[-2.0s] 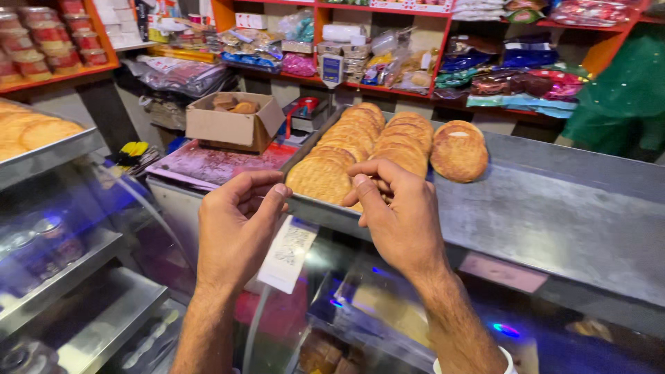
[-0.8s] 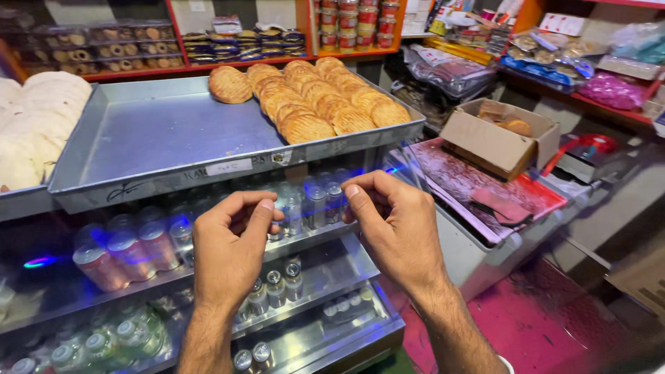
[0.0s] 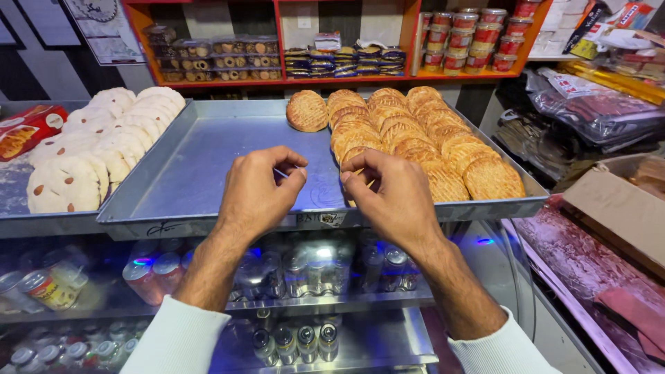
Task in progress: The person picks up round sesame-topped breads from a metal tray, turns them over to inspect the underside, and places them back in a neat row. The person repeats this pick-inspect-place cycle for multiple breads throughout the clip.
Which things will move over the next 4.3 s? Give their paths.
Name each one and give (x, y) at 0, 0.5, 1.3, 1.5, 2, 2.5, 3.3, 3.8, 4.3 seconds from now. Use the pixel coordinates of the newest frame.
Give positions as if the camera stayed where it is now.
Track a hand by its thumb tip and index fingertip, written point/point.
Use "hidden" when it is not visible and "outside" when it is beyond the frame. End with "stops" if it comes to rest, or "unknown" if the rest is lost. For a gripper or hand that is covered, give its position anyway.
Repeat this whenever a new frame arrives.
round sesame-topped bread: (308, 112) (308, 112) (308, 112) (308, 112) (308, 122) (313, 122) (306, 109) (292, 96) (280, 104)
left hand: (300, 173)/(305, 166) (283, 139)/(287, 139) (276, 125)/(275, 117) (284, 131)/(278, 125) (297, 133)/(293, 127) (300, 135)/(297, 128) (291, 120)/(289, 111) (281, 98)/(269, 84) (270, 100)/(263, 91)
right hand: (346, 177)/(342, 175) (308, 132)/(308, 138) (315, 122)/(320, 120) (317, 119)/(324, 114) (323, 117)/(328, 119) (326, 116)/(330, 118) (321, 107)/(324, 102) (310, 97)/(316, 93) (293, 102)/(300, 102)

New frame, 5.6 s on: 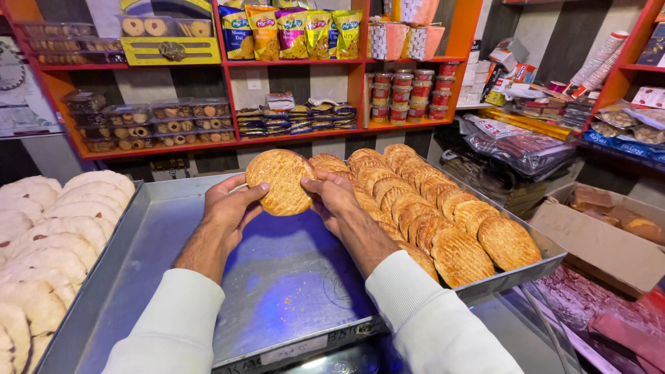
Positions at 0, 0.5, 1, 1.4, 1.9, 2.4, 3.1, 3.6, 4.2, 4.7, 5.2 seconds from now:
round sesame-topped bread: (281, 182) (285, 183) (307, 217) (333, 254) (342, 311) outside outside hidden hidden hidden hidden
left hand: (270, 186)/(256, 174) (274, 187)/(258, 175) (295, 228)/(273, 208) (318, 265)/(289, 239) (316, 326)/(292, 285) outside/(302, 371) unknown
right hand: (299, 180)/(303, 174) (307, 182)/(312, 173) (335, 219)/(339, 201) (370, 259)/(370, 234) (384, 331)/(388, 293) outside unknown

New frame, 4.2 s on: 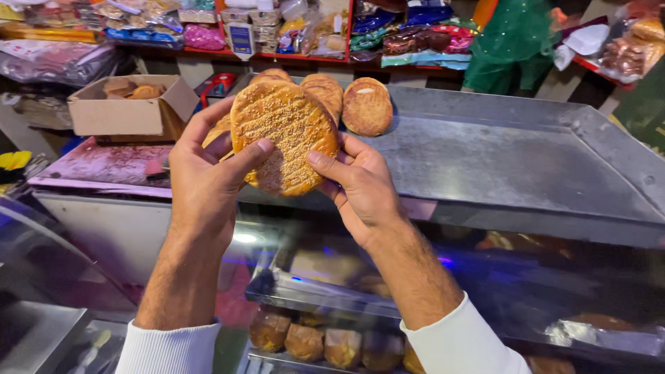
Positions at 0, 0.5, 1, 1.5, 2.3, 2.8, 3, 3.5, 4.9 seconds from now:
round sesame-topped bread: (284, 138) (379, 94) (387, 86) (389, 119) (374, 111) (370, 116) stops
left hand: (271, 145)/(240, 103) (368, 96)/(354, 50) (383, 82)/(373, 48) (374, 113)/(377, 109) (380, 149)/(385, 140) (378, 154)/(380, 143) (380, 156)/(379, 138) (384, 159)/(378, 133) (384, 157)/(381, 141)
right hand: (309, 156)/(313, 134) (397, 116)/(400, 98) (405, 86)/(413, 79) (402, 116)/(405, 109) (386, 114)/(393, 110) (385, 128)/(391, 122) (382, 130)/(389, 126) (382, 95)/(382, 104) (406, 74)/(400, 96)

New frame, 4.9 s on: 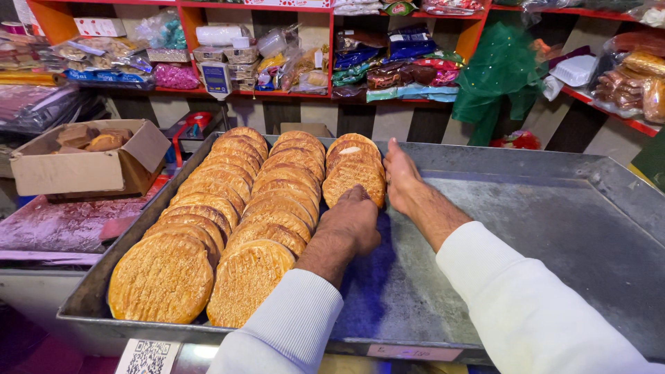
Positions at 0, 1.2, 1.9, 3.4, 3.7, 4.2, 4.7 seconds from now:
left hand: (373, 236)/(369, 210) (373, 187)/(374, 183) (389, 209)/(393, 206) (144, 330)/(156, 323) outside unknown
right hand: (394, 134)/(388, 153) (431, 163)/(427, 161) (440, 212)/(428, 206) (250, 303)/(246, 298) outside unknown

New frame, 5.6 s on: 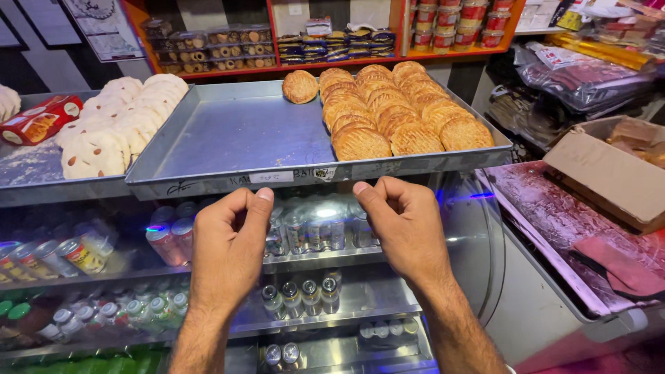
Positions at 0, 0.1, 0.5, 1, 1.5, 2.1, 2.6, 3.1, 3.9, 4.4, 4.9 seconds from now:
round sesame-topped bread: (299, 87) (299, 87) (299, 87) (299, 87) (299, 87) (299, 87) (299, 92) (298, 93) (275, 84) (277, 83) (268, 93)
left hand: (266, 190)/(251, 235) (272, 186)/(256, 229) (266, 161)/(258, 192) (254, 112)/(255, 113) (271, 76)/(275, 75) (289, 97)/(285, 98) (296, 106)/(289, 100) (297, 101)/(292, 92) (272, 78)/(271, 72) (280, 94)/(273, 77) (266, 97)/(261, 87)
right hand: (359, 185)/(382, 224) (361, 184)/(387, 219) (331, 163)/(353, 185) (289, 118)/(295, 113) (290, 86)/(290, 85) (308, 91)/(317, 92) (307, 90)/(317, 85) (311, 90)/(314, 88) (289, 82)/(294, 83) (290, 84)/(294, 85) (284, 92)/(290, 92)

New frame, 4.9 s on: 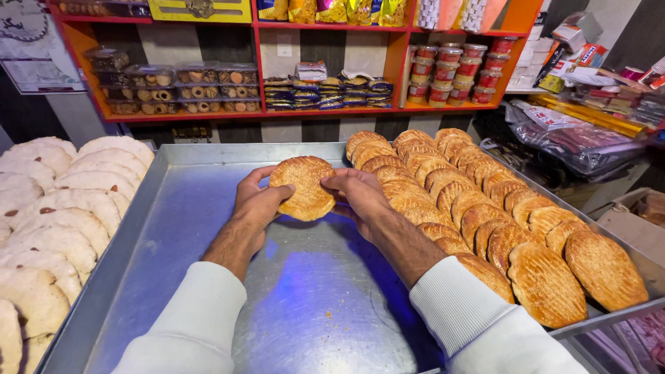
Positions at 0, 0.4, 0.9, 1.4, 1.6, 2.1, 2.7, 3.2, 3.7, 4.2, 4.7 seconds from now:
round sesame-topped bread: (303, 188) (309, 177) (310, 155) (324, 135) (339, 155) (414, 248) outside hidden hidden hidden hidden
left hand: (291, 187)/(279, 167) (302, 186)/(285, 158) (300, 160)/(285, 134) (313, 139)/(296, 104) (321, 154)/(303, 117) (368, 248)/(335, 196) (482, 337)/(426, 274) outside outside unknown
right hand: (320, 181)/(326, 179) (326, 174)/(333, 175) (327, 156)/(332, 158) (343, 138)/(346, 136) (355, 156)/(358, 151) (402, 236)/(408, 215) outside/(549, 341) outside outside unknown

